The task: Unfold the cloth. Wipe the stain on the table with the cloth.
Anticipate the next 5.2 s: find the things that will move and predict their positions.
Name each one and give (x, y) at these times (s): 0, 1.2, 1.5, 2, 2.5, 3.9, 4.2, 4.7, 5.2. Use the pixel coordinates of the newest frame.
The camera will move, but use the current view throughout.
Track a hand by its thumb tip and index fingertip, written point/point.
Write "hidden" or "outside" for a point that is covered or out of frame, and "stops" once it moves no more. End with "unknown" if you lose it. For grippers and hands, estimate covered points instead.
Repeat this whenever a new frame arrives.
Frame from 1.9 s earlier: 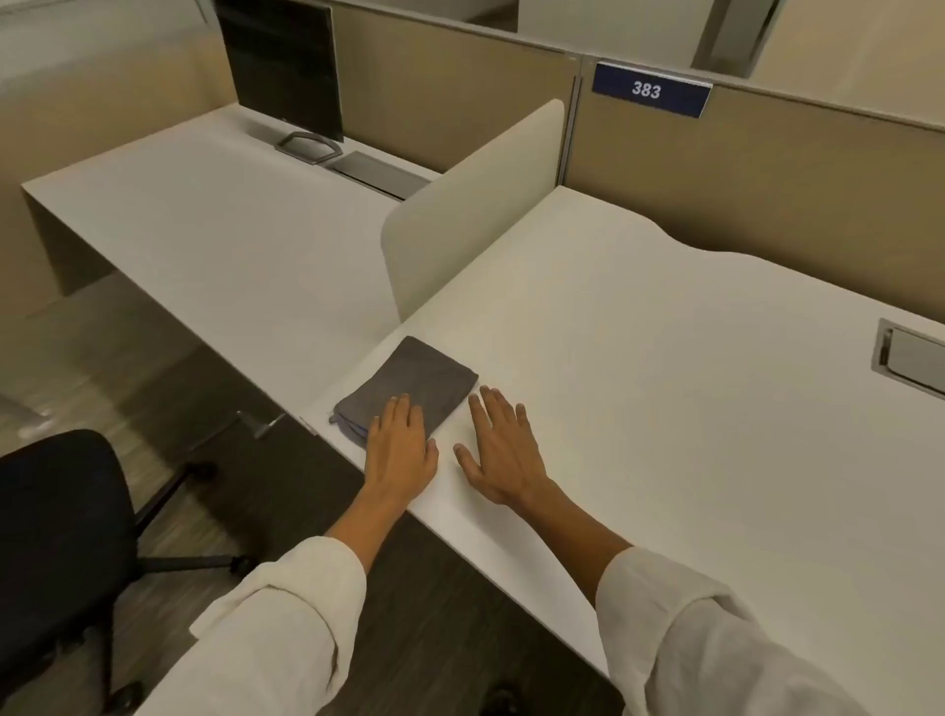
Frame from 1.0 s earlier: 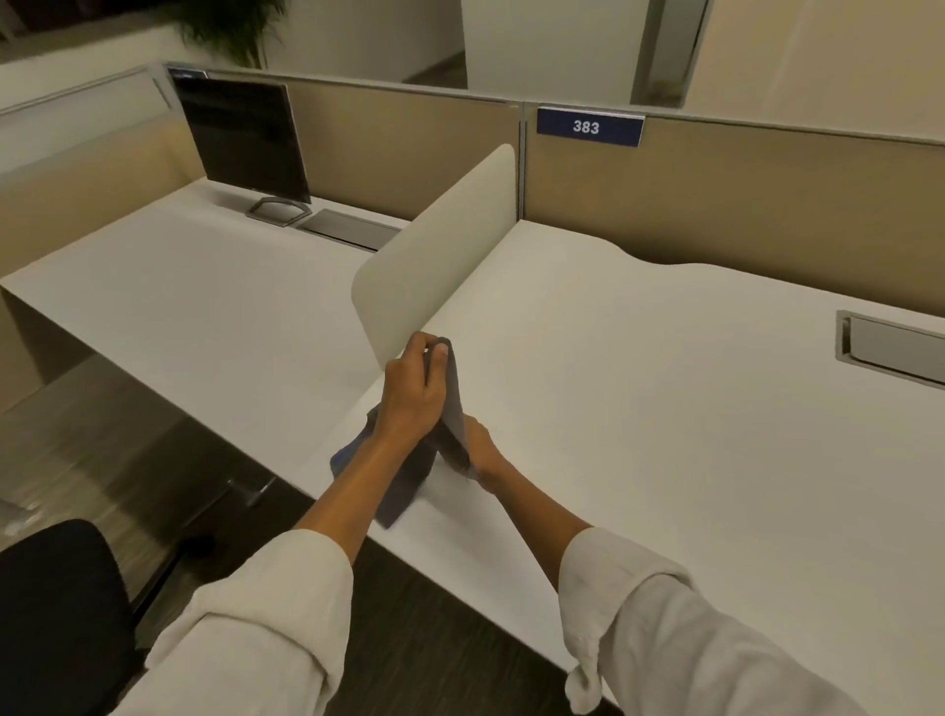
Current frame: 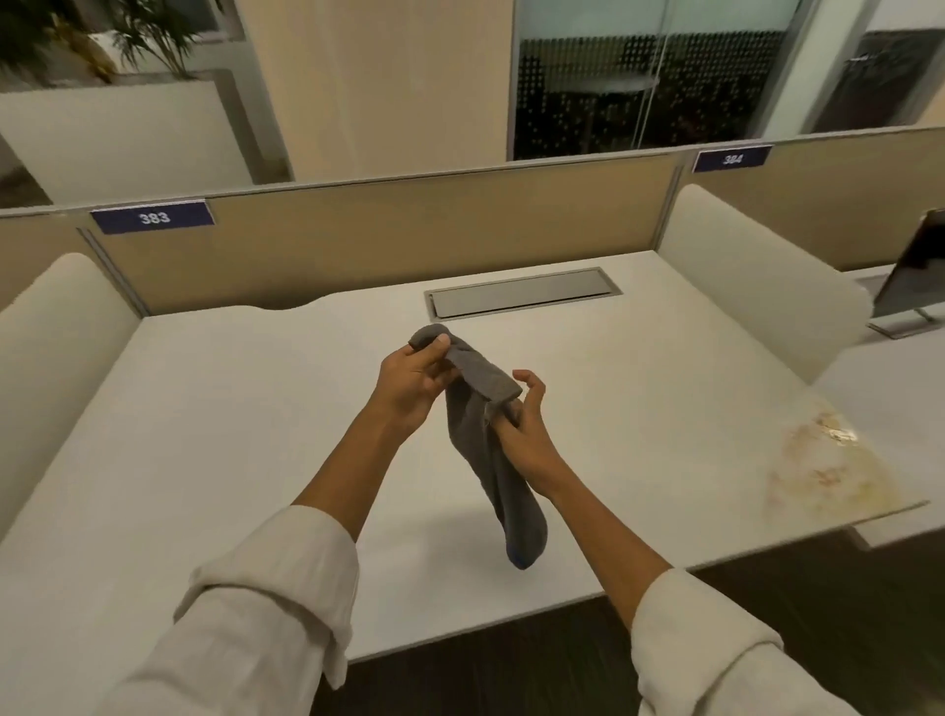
grey and blue cloth: (484, 435) (817, 492) (797, 461) (717, 326) (715, 309) (703, 465) (684, 434) (701, 485) (723, 425)
left hand: (451, 340)/(455, 337) (795, 403)/(786, 400) (769, 380)/(771, 374) (629, 255)/(621, 240) (612, 296)/(629, 276) (677, 435)/(669, 440) (669, 435)/(662, 439) (693, 433)/(686, 436) (716, 413)/(709, 417)
right hand: (483, 400)/(505, 367) (849, 427)/(810, 424) (825, 403)/(795, 411) (799, 267)/(778, 276) (811, 273)/(810, 274) (708, 464)/(690, 438) (680, 415)/(667, 398) (699, 482)/(678, 456) (717, 414)/(704, 407)

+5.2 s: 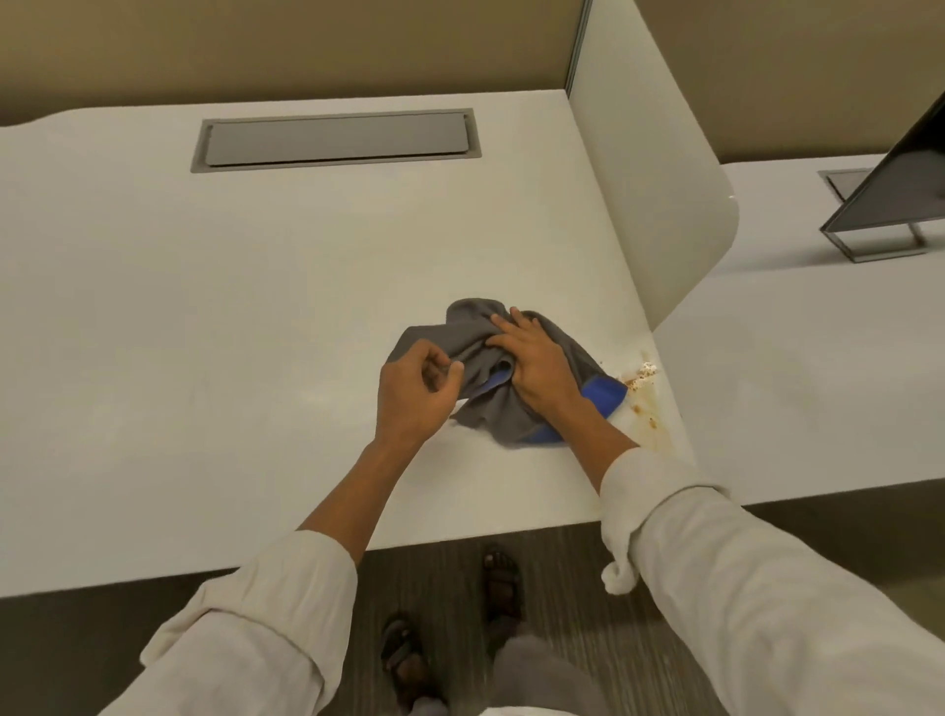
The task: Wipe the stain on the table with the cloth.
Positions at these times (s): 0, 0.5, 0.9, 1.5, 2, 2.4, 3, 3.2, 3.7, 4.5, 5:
grey and blue cloth: (502, 369) (477, 424) (527, 430) (554, 321) (514, 348) (579, 361) (565, 293) (567, 308) (596, 348) (587, 360) (577, 348)
left hand: (457, 362)/(444, 367) (464, 355)/(453, 362) (504, 370)/(496, 375) (485, 293)/(477, 297) (479, 296)/(472, 298) (518, 301)/(511, 308) (508, 277)/(500, 284) (511, 279)/(504, 285) (541, 297)/(534, 299) (523, 289)/(519, 295) (521, 285)/(518, 289)
right hand: (496, 355)/(489, 342) (452, 444)/(446, 393) (524, 432)/(516, 395) (544, 314)/(549, 281) (496, 362)/(481, 331) (565, 358)/(562, 328) (555, 285)/(554, 261) (553, 312)/(544, 289) (593, 341)/(583, 321) (549, 358)/(554, 355) (567, 339)/(580, 312)

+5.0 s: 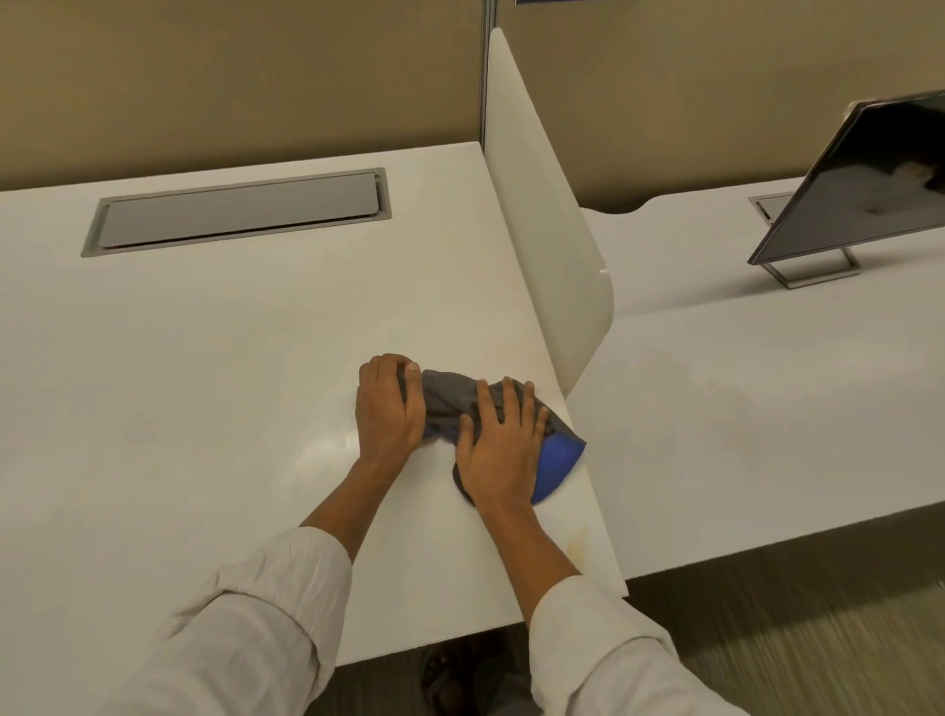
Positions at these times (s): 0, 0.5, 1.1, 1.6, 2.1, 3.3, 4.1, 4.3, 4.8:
grey and blue cloth: (480, 425) (482, 343) (514, 395) (506, 442) (487, 398) (522, 458) (560, 547) (551, 603) (704, 671)
left hand: (410, 367)/(411, 368) (404, 333)/(409, 336) (447, 354)/(449, 358) (443, 382)/(445, 381) (401, 386)/(402, 386) (462, 434)/(461, 432) (500, 460)/(488, 454) (491, 477)/(481, 473) (523, 506)/(521, 504)
right hand: (471, 414)/(486, 382) (494, 324)/(484, 298) (517, 392)/(527, 363) (503, 438)/(498, 403) (493, 392)/(483, 360) (537, 439)/(525, 411) (545, 537)/(534, 500) (534, 587)/(521, 548) (654, 626)/(695, 628)

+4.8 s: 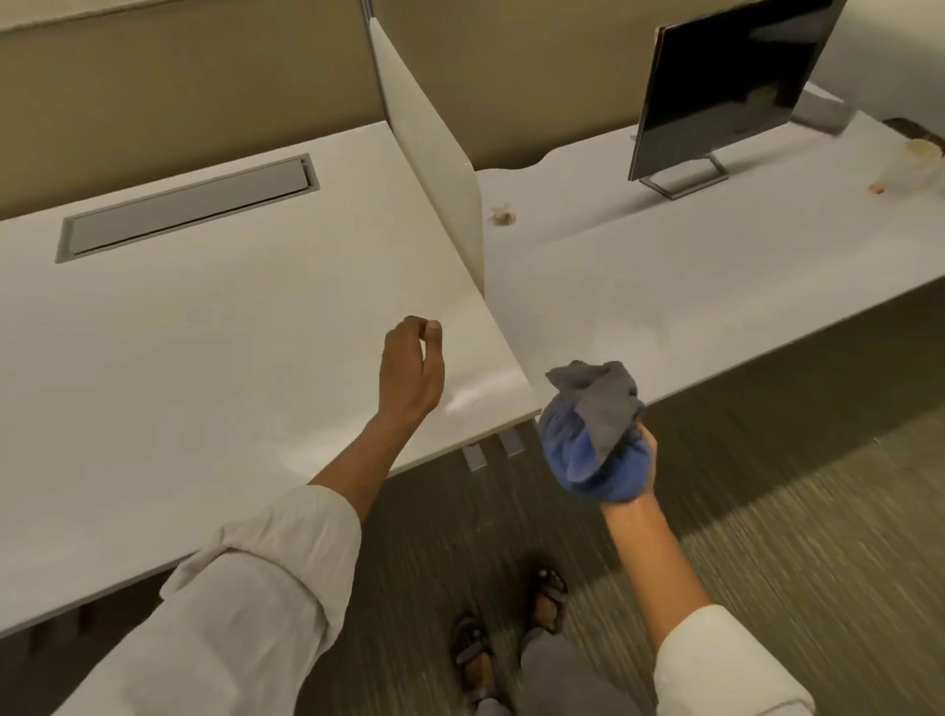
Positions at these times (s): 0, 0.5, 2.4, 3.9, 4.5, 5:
grey and blue cloth: (595, 431) (520, 386) (490, 533) (403, 455) (501, 408) (590, 422)
left hand: (433, 328)/(437, 339) (402, 349)/(411, 363) (408, 422)/(416, 410) (444, 389)/(464, 378) (459, 363)/(476, 356) (479, 307)/(491, 312)
right hand: (562, 419)/(578, 396) (517, 356)/(525, 336) (495, 543)/(495, 524) (424, 449)/(463, 450) (519, 402)/(557, 401) (603, 394)/(603, 387)

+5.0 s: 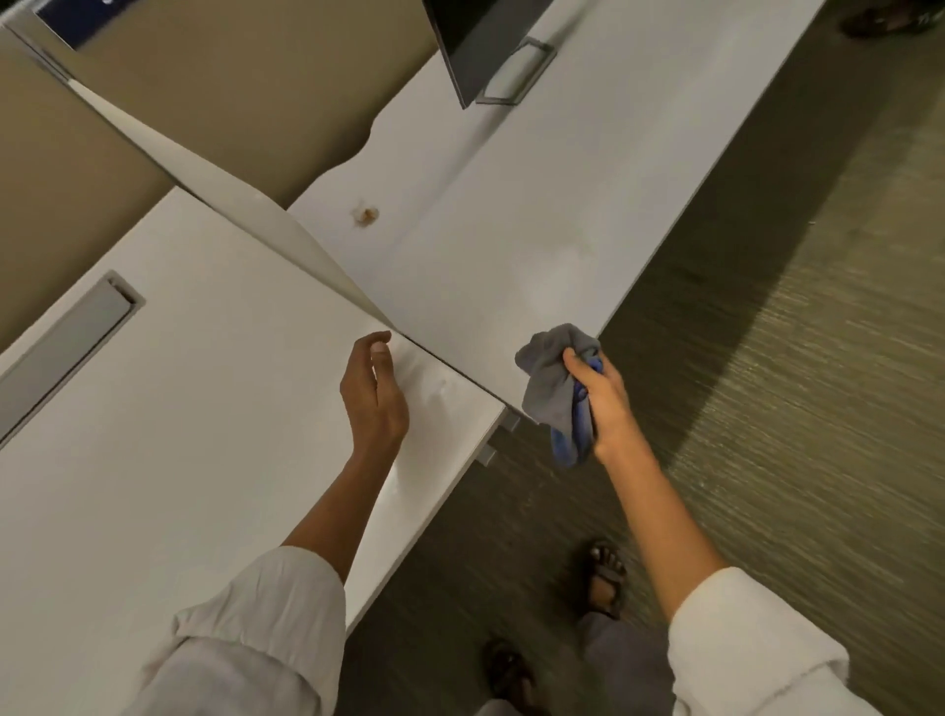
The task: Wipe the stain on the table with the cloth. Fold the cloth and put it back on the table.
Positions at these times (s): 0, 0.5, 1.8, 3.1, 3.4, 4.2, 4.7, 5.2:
grey and blue cloth: (561, 390) (506, 410) (402, 351) (455, 392) (506, 425) (585, 456) (585, 558) (520, 704)
left hand: (373, 346)/(392, 339) (362, 323)/(383, 324) (338, 343)/(349, 339) (352, 363)/(360, 357) (373, 382)/(369, 375) (490, 470)/(462, 441) (489, 554)/(491, 533) outside
right hand: (557, 354)/(553, 346) (488, 382)/(482, 364) (367, 323)/(384, 326) (423, 363)/(433, 364) (475, 397)/(483, 396) (568, 380)/(548, 412) (577, 507)/(584, 530) (545, 660)/(530, 689)

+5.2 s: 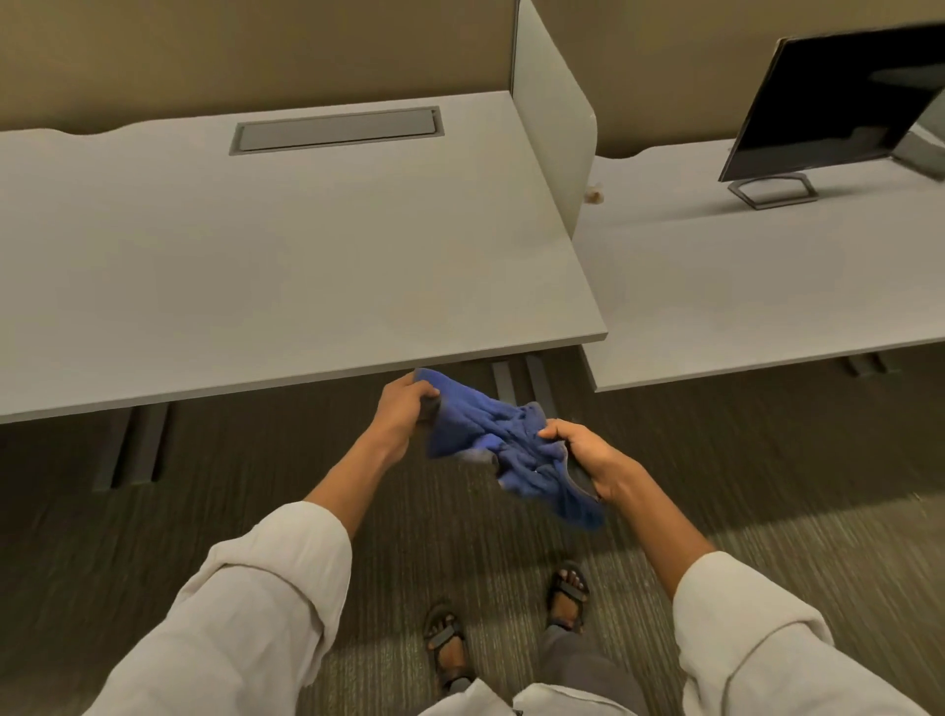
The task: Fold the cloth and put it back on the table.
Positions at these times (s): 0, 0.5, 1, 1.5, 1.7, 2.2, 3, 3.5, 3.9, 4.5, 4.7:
grey and blue cloth: (505, 443) (474, 449) (476, 417) (493, 472) (480, 459) (472, 457) (403, 449) (328, 415) (218, 364) (219, 364) (253, 372)
left hand: (433, 398)/(437, 395) (409, 400)/(399, 403) (408, 399)/(412, 394) (457, 418)/(467, 426) (471, 426)/(483, 432) (455, 417)/(471, 417) (361, 381)/(391, 389) (236, 381)/(269, 374) (128, 344)/(140, 331) (122, 347)/(141, 349) (164, 379)/(167, 373)
right hand: (536, 436)/(516, 441) (522, 425)/(523, 441) (552, 391)/(550, 397) (520, 403)/(520, 407) (502, 408)/(507, 402) (490, 398)/(481, 390) (438, 413)/(407, 396) (370, 371)/(393, 364) (266, 326)/(257, 299) (228, 276)/(231, 272) (223, 289)/(262, 299)

